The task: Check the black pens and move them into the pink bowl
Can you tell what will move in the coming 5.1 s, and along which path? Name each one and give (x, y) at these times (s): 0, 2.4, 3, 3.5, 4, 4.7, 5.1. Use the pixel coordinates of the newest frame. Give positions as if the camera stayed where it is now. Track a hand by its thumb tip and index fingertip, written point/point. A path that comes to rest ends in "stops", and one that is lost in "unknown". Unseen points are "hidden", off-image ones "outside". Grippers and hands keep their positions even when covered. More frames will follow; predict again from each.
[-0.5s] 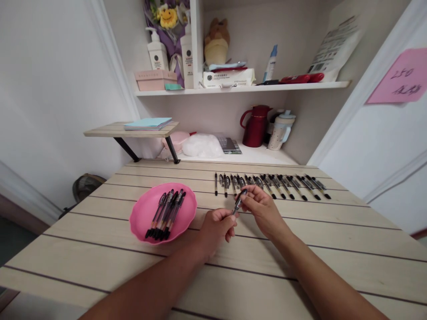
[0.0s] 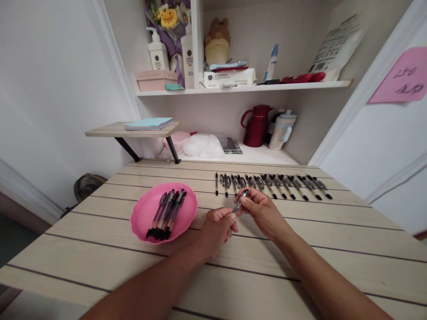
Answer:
black gel pen: (217, 184) hidden (219, 168) (211, 187) (209, 184) (229, 189) (233, 190)
right hand: (241, 198)/(239, 197) (230, 212)/(229, 216) (231, 211)/(230, 216) (228, 187)/(226, 191) (223, 186)/(223, 189) (243, 173)/(242, 172) (243, 172)/(241, 174)

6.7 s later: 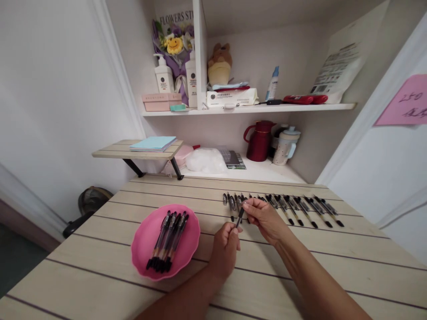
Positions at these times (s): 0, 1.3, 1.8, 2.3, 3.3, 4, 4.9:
black gel pen: (239, 221) (238, 222) (237, 222) (227, 218) hidden (241, 222) (238, 226)
clear pen cap with black clip: (225, 198) (225, 198) (225, 198) (225, 198) (236, 192) (251, 202) (245, 211)
left hand: (237, 230)/(242, 233) (237, 230)/(242, 234) (236, 230)/(241, 234) (231, 226)/(233, 231) unknown
right hand: (244, 205)/(243, 207) (244, 205)/(242, 204) (242, 207)/(241, 208) (239, 198)/(235, 201) (236, 197)/(234, 198) (249, 206)/(249, 195) (242, 209)/(242, 209)

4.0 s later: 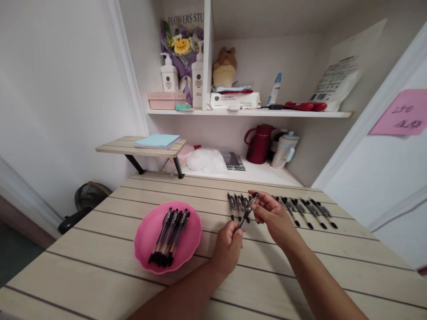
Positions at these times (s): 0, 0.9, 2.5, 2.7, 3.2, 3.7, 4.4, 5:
black gel pen: (324, 214) (324, 214) (324, 214) (325, 214) (326, 213) (261, 229) (272, 236) (279, 243)
clear pen cap with black clip: (253, 201) (247, 210) hidden hidden hidden hidden hidden hidden
right hand: (252, 205)/(251, 194) (244, 207)/(244, 208) (232, 208)/(231, 209) (301, 206)/(302, 208) (330, 219)/(330, 221) (278, 240)/(275, 244) (331, 214)/(334, 216) (333, 231)/(337, 234)

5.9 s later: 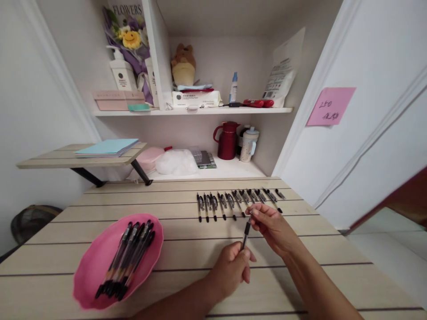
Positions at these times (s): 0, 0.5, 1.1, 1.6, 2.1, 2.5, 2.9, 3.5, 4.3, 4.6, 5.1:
right hand: (252, 211)/(251, 212) (249, 221)/(251, 222) (251, 221)/(245, 221) (252, 219)/(245, 219) (250, 224)/(253, 226) (251, 224)/(251, 225) (254, 220)/(250, 221) (252, 227)/(253, 225) (253, 222)/(249, 222) (251, 223)/(249, 223) (277, 188)/(281, 192)

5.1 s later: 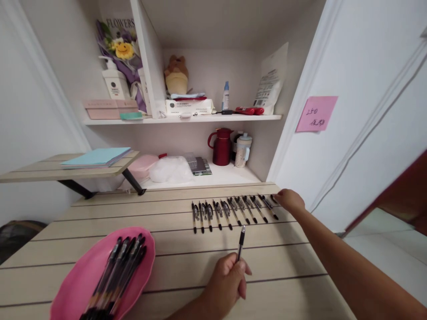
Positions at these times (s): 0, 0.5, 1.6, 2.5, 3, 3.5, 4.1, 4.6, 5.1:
black gel pen: (240, 249) (241, 250) (243, 249) (233, 246) (140, 279) (131, 279) hidden hidden hidden
black gel pen: (269, 208) (269, 208) (269, 208) (269, 208) (269, 208) (269, 208) (265, 201) (217, 245) (218, 244)
clear pen cap with black clip: (274, 199) (275, 198) (246, 235) (230, 228) hidden hidden hidden hidden hidden
left hand: (244, 263)/(248, 274) (245, 262)/(249, 271) (244, 262)/(247, 275) (245, 273)/(241, 264) (248, 279)/(251, 266) (247, 272)/(245, 266) (243, 264)/(244, 260) (220, 242)/(226, 253) (221, 243)/(230, 252)
right hand: (272, 194)/(276, 198) (272, 199)/(276, 205) (244, 240)/(244, 238) (230, 242)/(240, 250) (135, 269)/(140, 250) (196, 218)/(195, 222) (266, 213)/(266, 216) (263, 210)/(267, 210) (274, 209)/(275, 202)

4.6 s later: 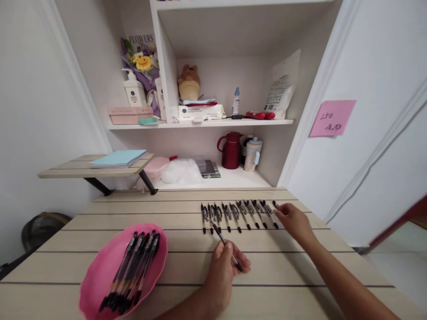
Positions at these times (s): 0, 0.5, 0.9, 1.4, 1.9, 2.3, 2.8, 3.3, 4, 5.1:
black gel pen: (226, 246) (227, 244) (238, 243) (246, 247) (247, 247) (248, 248) (248, 248) (248, 248) (248, 249) (245, 246)
left hand: (230, 243)/(236, 254) (231, 244)/(239, 253) (238, 247)/(241, 253) (246, 254)/(248, 260) (246, 255)/(248, 261) (246, 257)/(248, 262) (247, 256)/(248, 261) (246, 256)/(248, 261) (247, 256)/(249, 262) (245, 254)/(246, 258)
right hand: (274, 214)/(278, 215) (285, 214)/(287, 208) (261, 219)/(260, 218) (254, 224)/(253, 223) (253, 231)/(250, 230) (251, 234)/(252, 237) (255, 233)/(250, 232) (255, 235)/(251, 233) (255, 234)/(250, 233) (276, 203)/(278, 204)

